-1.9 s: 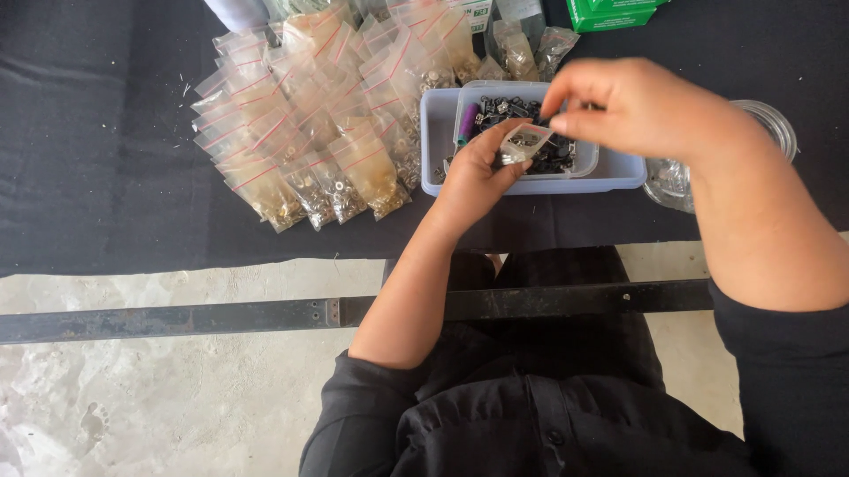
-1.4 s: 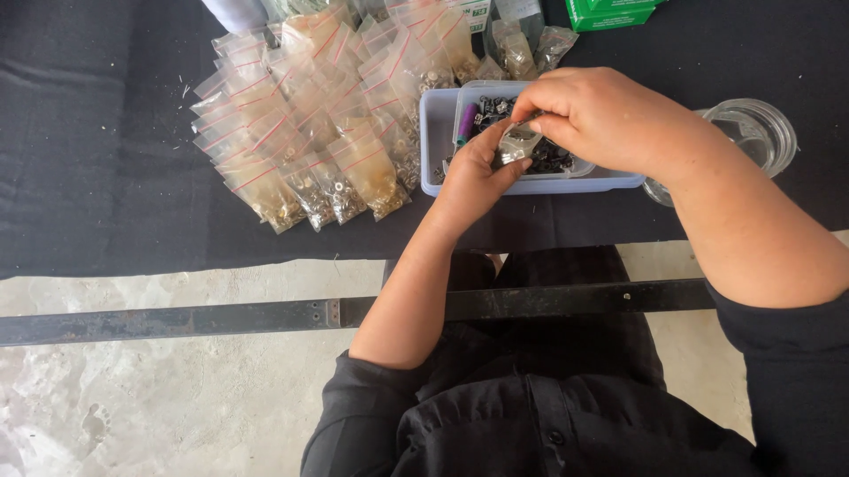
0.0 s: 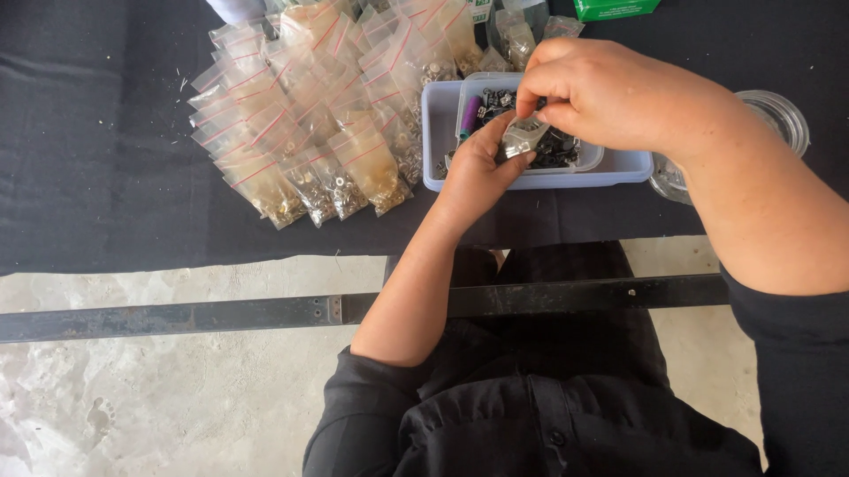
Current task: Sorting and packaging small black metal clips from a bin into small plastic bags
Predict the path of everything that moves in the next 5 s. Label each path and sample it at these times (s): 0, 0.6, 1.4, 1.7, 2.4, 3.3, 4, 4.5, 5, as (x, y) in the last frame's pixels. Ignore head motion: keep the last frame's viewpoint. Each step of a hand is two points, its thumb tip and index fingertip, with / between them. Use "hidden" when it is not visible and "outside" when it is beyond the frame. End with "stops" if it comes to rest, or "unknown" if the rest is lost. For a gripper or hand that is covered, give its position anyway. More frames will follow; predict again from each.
small clear zip bag of metal parts: (521, 136) (506, 126) (508, 130) (509, 129) (519, 143) (504, 126) (492, 120) stops
left hand: (531, 155)/(526, 112) (523, 144)/(520, 109) (525, 147)/(525, 115) (525, 148)/(518, 106) (532, 160)/(530, 114) (521, 140)/(515, 110) (511, 135)/(499, 104) stops
right hand: (550, 110)/(531, 123) (595, 117)/(581, 116) (586, 131)/(573, 144) (575, 126)/(588, 125) (535, 130)/(547, 123) (607, 120)/(575, 130) (571, 102)/(558, 99) (579, 119)/(577, 124) (564, 128)/(571, 126)

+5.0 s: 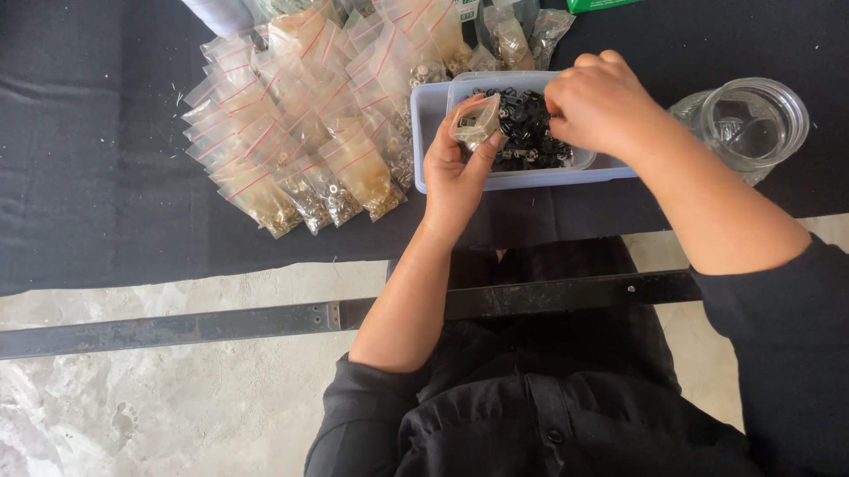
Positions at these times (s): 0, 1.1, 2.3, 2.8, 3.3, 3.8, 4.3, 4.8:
right hand: (556, 124)/(563, 122) (562, 121)/(545, 133) (568, 94)/(560, 100) (549, 118)/(545, 127) (545, 98)/(538, 95) (546, 119)/(541, 119) (570, 118)/(558, 134) (537, 120)/(538, 129)

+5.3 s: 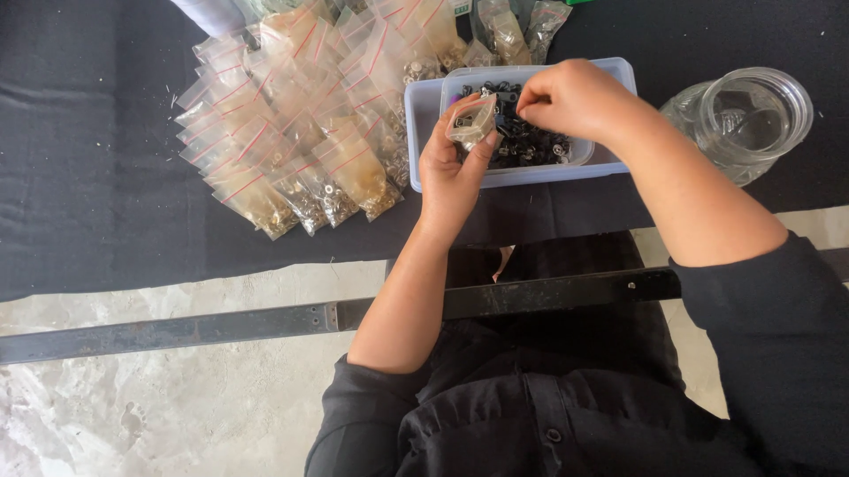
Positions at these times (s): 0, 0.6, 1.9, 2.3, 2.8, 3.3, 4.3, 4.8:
right hand: (526, 113)/(523, 118) (558, 115)/(553, 126) (562, 119)/(568, 135) (552, 132)/(554, 141) (557, 105)/(572, 115) (530, 106)/(522, 100) (551, 118)/(540, 124) (550, 112)/(543, 110)

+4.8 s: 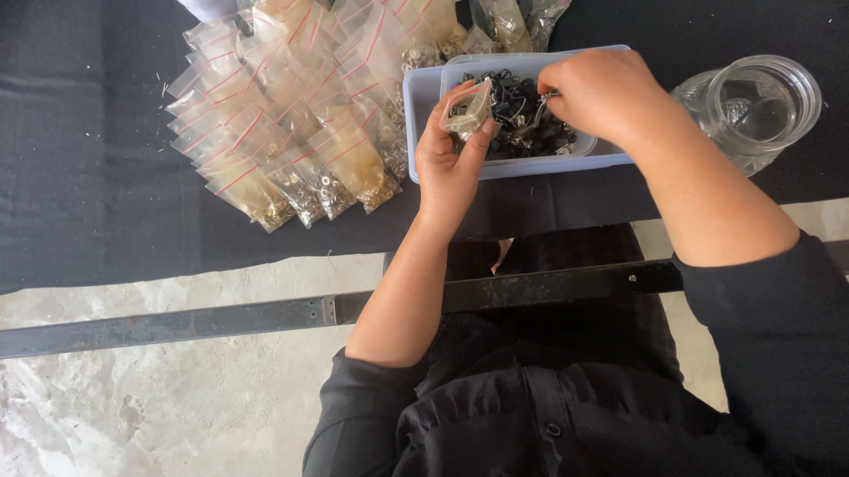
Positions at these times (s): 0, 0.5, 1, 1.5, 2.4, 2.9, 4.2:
small clear zip bag of metal parts: (467, 110) (467, 111) (467, 110) (465, 111) (441, 113) (432, 111) (443, 111)
small metal clips: (544, 103) hidden hidden hidden hidden hidden (524, 115)
left hand: (489, 125)/(475, 92) (488, 124)/(475, 94) (488, 125)/(474, 94) (487, 124)/(473, 92) (460, 116)/(430, 83) (454, 118)/(434, 92) (463, 117)/(436, 84)
right hand: (554, 100)/(547, 98) (546, 106)/(533, 105) (582, 90)/(550, 101) (541, 131)/(553, 135) (513, 125)/(486, 117) (529, 127)/(503, 131) (532, 114)/(524, 114)

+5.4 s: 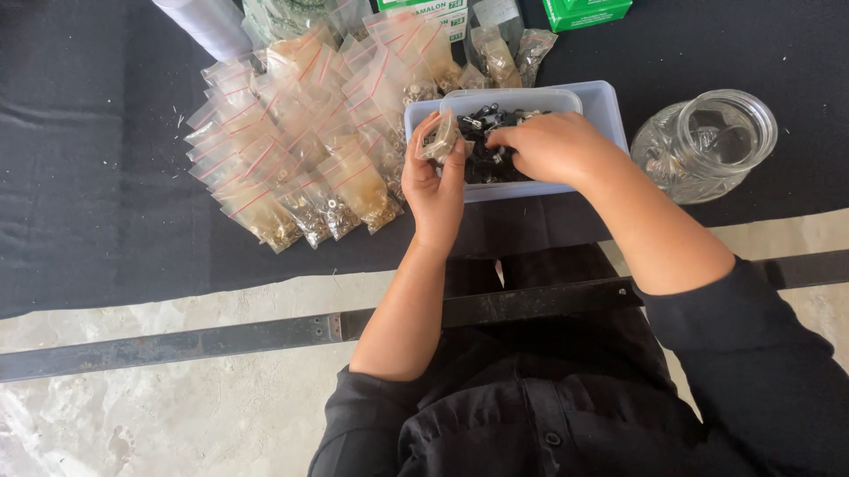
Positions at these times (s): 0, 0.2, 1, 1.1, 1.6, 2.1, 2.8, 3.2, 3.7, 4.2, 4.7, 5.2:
small clear zip bag of metal parts: (439, 138) (440, 139) (442, 139) (443, 140) (461, 140) (455, 147) (480, 162) (479, 164) (481, 168) (486, 163) (486, 163) (489, 157)
small metal clips: hidden hidden hidden hidden (505, 117) (506, 125) (509, 136) (488, 152) hidden hidden hidden (504, 105)
left hand: (459, 142)/(434, 114) (459, 142)/(434, 114) (458, 144)/(447, 123) (459, 145)/(448, 123) (476, 150)/(453, 112) (471, 148)/(454, 114) (506, 164)/(493, 147) (509, 166)/(491, 144) (517, 174)/(493, 145) (513, 172)/(492, 143) stops
right hand: (519, 151)/(496, 139) (531, 160)/(514, 157) (489, 129)/(485, 124) (485, 129)/(492, 130) (510, 124)/(505, 124) (530, 136)/(519, 132) (529, 144)/(518, 136) (504, 158)/(487, 147) (503, 173)/(496, 169) (504, 150)/(482, 148) (495, 152)/(481, 147) (503, 110)/(488, 107)

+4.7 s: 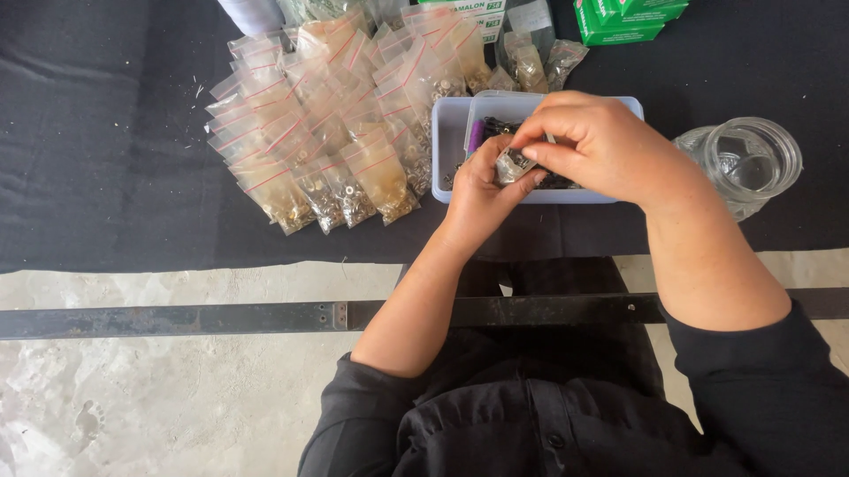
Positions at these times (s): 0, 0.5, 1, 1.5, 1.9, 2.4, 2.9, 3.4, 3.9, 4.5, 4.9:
small clear zip bag of metal parts: (513, 164) (518, 158) (518, 157) (512, 165) (512, 163) (518, 153) (530, 150) (528, 160) (531, 155) (532, 156) (527, 168)
small metal clips: hidden (549, 106) (552, 137) hidden hidden hidden hidden hidden hidden hidden hidden
left hand: (541, 176)/(523, 146) (536, 172)/(524, 140) (537, 172)/(520, 140) (539, 174)/(526, 146) (534, 171)/(524, 148) (543, 179)/(517, 125) (538, 174)/(516, 113) (541, 178)/(526, 146) (551, 178)/(533, 139) (533, 174)/(533, 140) (533, 182)/(534, 154)
right hand: (530, 153)/(517, 147) (546, 111)/(533, 106) (560, 109)/(539, 126) (552, 159)/(519, 155) (592, 136)/(558, 134) (540, 139)/(541, 133) (547, 136)/(546, 142) (552, 139)/(550, 135) (552, 159)/(552, 156) (578, 150)/(558, 132) (545, 175)/(540, 155)

